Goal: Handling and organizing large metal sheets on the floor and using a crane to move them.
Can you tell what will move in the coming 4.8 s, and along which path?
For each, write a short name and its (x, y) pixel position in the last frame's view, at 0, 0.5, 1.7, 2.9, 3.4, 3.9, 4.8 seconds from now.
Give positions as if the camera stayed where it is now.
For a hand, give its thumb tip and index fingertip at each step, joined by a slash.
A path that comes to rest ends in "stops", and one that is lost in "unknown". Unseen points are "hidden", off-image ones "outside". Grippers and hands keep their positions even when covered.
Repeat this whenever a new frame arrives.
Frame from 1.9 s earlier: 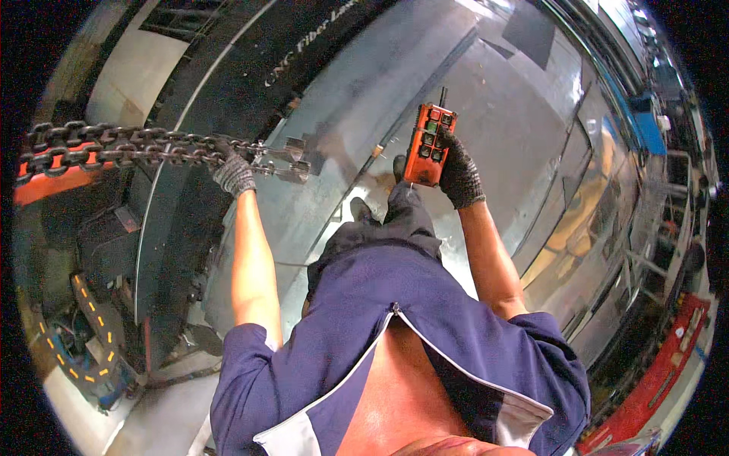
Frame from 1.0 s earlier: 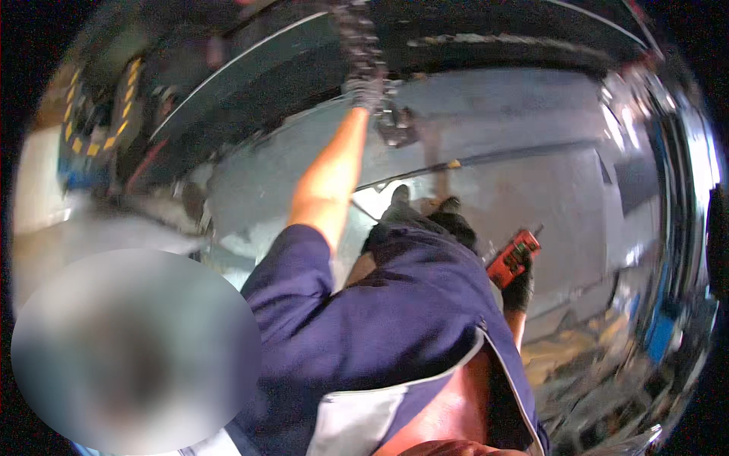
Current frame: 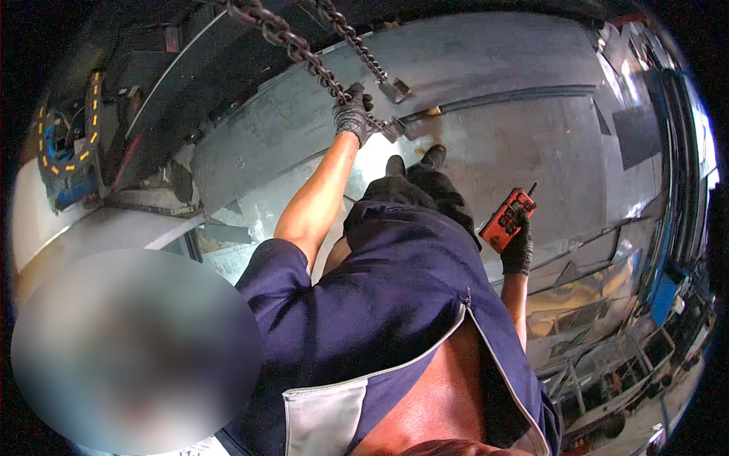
orange crane remote control: (507, 219) (485, 232) (509, 231) (508, 238) (486, 213) (426, 174) (445, 96)
steel plate hook on chain: (391, 130) (398, 138) (392, 151) (385, 135) (413, 141) (388, 184) (388, 184)
steel plate hook on chain: (394, 90) (385, 90) (356, 105) (359, 109) (370, 119) (350, 142) (367, 179)
left hand: (361, 87)/(363, 91) (375, 123)/(377, 130) (335, 155)/(337, 162) (344, 130)/(344, 135) (375, 138)/(404, 154) (339, 130)/(328, 123) (350, 190)/(343, 189)
right hand: (526, 216)/(512, 207) (502, 228)/(488, 219) (525, 225)/(512, 220) (528, 229)/(514, 225) (508, 205)/(491, 200) (437, 156)/(426, 157) (453, 92)/(441, 90)

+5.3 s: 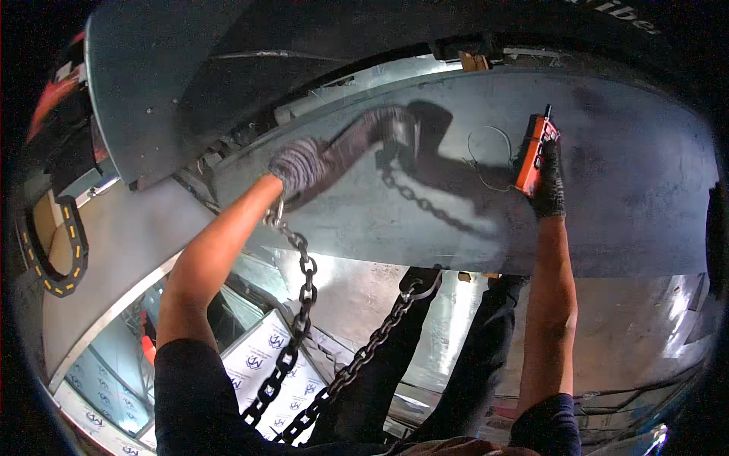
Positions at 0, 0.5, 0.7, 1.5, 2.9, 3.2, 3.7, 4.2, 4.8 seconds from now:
orange crane remote control: (534, 154) (535, 163) (532, 157) (516, 147) (525, 141) (524, 159) (538, 272) (512, 286) (523, 293)
steel plate hook on chain: (364, 139) (393, 87) (395, 81) (379, 81) (401, 64) (393, 72) (392, 64) stops
left hand: (338, 162)/(331, 157) (397, 119)/(387, 101) (400, 117)/(396, 83) (398, 117)/(378, 95) (405, 94)/(397, 93) (380, 101)/(382, 89) (368, 84)/(369, 75) (369, 78)/(373, 70) (375, 77)/(376, 71)
right hand: (553, 143)/(540, 135) (547, 156)/(535, 148) (548, 148)/(535, 139) (533, 140)/(519, 131) (551, 133)/(537, 121) (554, 150)/(538, 138) (563, 267)/(547, 254) (540, 281)/(518, 264) (551, 289)/(531, 269)

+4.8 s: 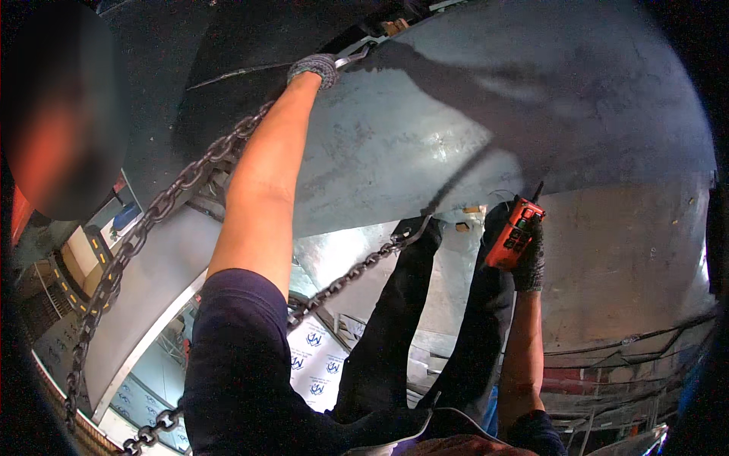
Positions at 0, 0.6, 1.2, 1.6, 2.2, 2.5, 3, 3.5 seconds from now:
orange crane remote control: (514, 234) (543, 266) (517, 328) (532, 320) (543, 354) (534, 356) (513, 368) (504, 369)
steel plate hook on chain: (354, 54) (351, 55) (292, 384) stops
left hand: (332, 72)/(333, 67) (337, 71)/(322, 71) (485, 173)/(478, 157) (356, 279)/(348, 267) (428, 344)/(429, 336) (410, 335)/(402, 326) (414, 350)/(417, 347) (397, 339)/(393, 330)
right hand: (540, 223)/(517, 209) (568, 260)/(548, 250) (545, 329)/(534, 310) (561, 322)/(548, 309) (556, 353)/(545, 340) (547, 357)/(536, 345) (526, 368)/(516, 358) (518, 368)/(509, 361)

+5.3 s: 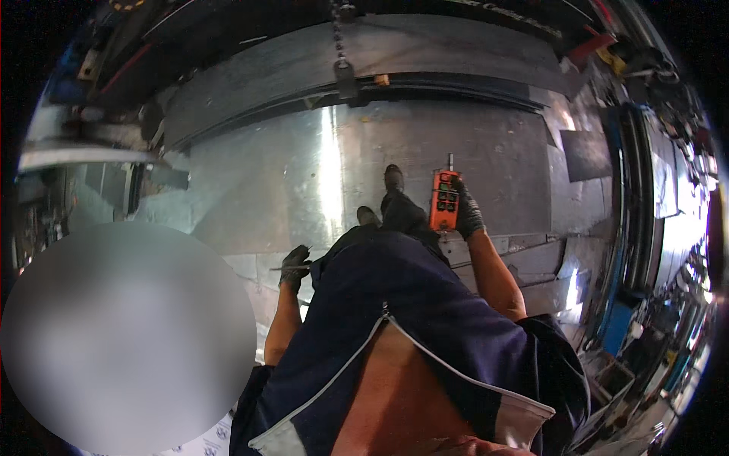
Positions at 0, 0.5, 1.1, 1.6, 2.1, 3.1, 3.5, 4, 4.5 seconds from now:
orange crane remote control: (445, 201) (462, 208) (461, 200) (459, 202) (446, 187) (401, 165) (404, 165) (411, 175) (438, 173)
steel plate hook on chain: (345, 80) (345, 80) (345, 80) (345, 80) (345, 80) (363, 86) (366, 84) (371, 92) (366, 93)
left hand: (309, 262)/(304, 247) (325, 259)/(321, 245) (326, 262)/(322, 247) (283, 176)/(285, 170) outside outside outside (370, 2)/(361, 7) (355, 4)/(346, 12)
right hand: (460, 181)/(447, 183) (477, 187)/(463, 189) (478, 183)/(464, 184) (469, 188)/(457, 186) (460, 177)/(450, 175) (421, 159)/(414, 156) (423, 161)/(416, 158) (432, 172)/(422, 168) (456, 167)/(448, 164)

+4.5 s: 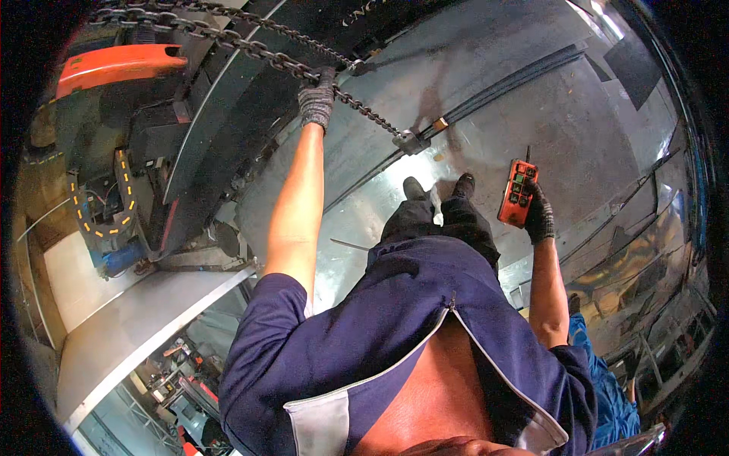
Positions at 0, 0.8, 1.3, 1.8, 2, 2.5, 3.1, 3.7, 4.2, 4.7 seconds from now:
orange crane remote control: (517, 193) (496, 191) (492, 159) (451, 157) (449, 175) (442, 166) (452, 193) (450, 179) stops
steel plate hook on chain: (410, 142) (413, 132) (416, 134) (416, 134) (416, 134) (416, 134) (416, 134) (431, 137) (428, 138) (425, 143)
steel plate hook on chain: (360, 67) (360, 67) (360, 67) (361, 56) (357, 71) (355, 77) (347, 82) (352, 71) stops
left hand: (331, 69)/(327, 79) (336, 64)/(330, 68) (379, 157)/(378, 157) (368, 73)/(359, 62) (352, 92)/(344, 80) (349, 89)/(347, 87) (335, 96)/(334, 93) (416, 180)/(404, 175) (403, 174)/(400, 174) (401, 175)/(398, 175)
right hand: (531, 181)/(522, 177) (515, 183)/(504, 178) (504, 146)/(490, 145) (468, 150)/(459, 149) (465, 164)/(454, 165) (459, 153)/(449, 154) (462, 192)/(462, 184) (466, 170)/(455, 169) stops

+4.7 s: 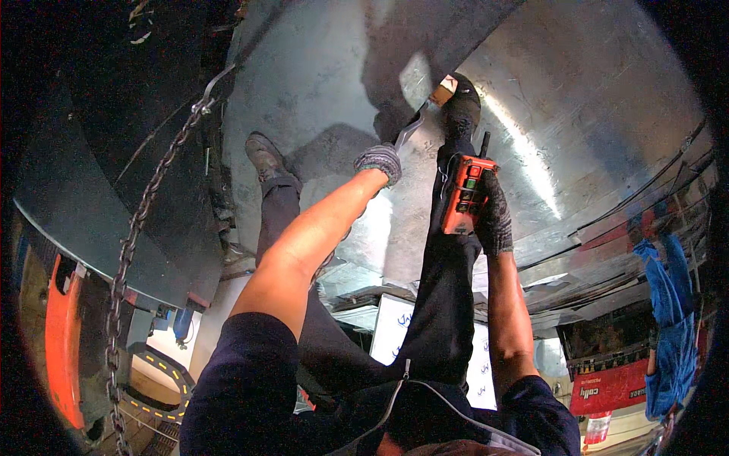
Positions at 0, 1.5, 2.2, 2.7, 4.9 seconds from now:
orange crane remote control: (468, 195) (494, 191) (493, 191) (523, 200) (554, 302)
steel plate hook on chain: (409, 129) (403, 147) (391, 159) stops
steel plate hook on chain: (216, 85) (216, 85) (224, 90) (207, 118) (281, 344)
left hand: (390, 163)/(386, 159) (403, 172)/(389, 168) (236, 110)/(219, 94) (212, 136)/(200, 127) (452, 299)/(442, 289)
right hand: (493, 176)/(473, 167) (512, 179)/(500, 167) (510, 179)/(501, 165) (547, 179)/(528, 173) (566, 307)/(551, 295)

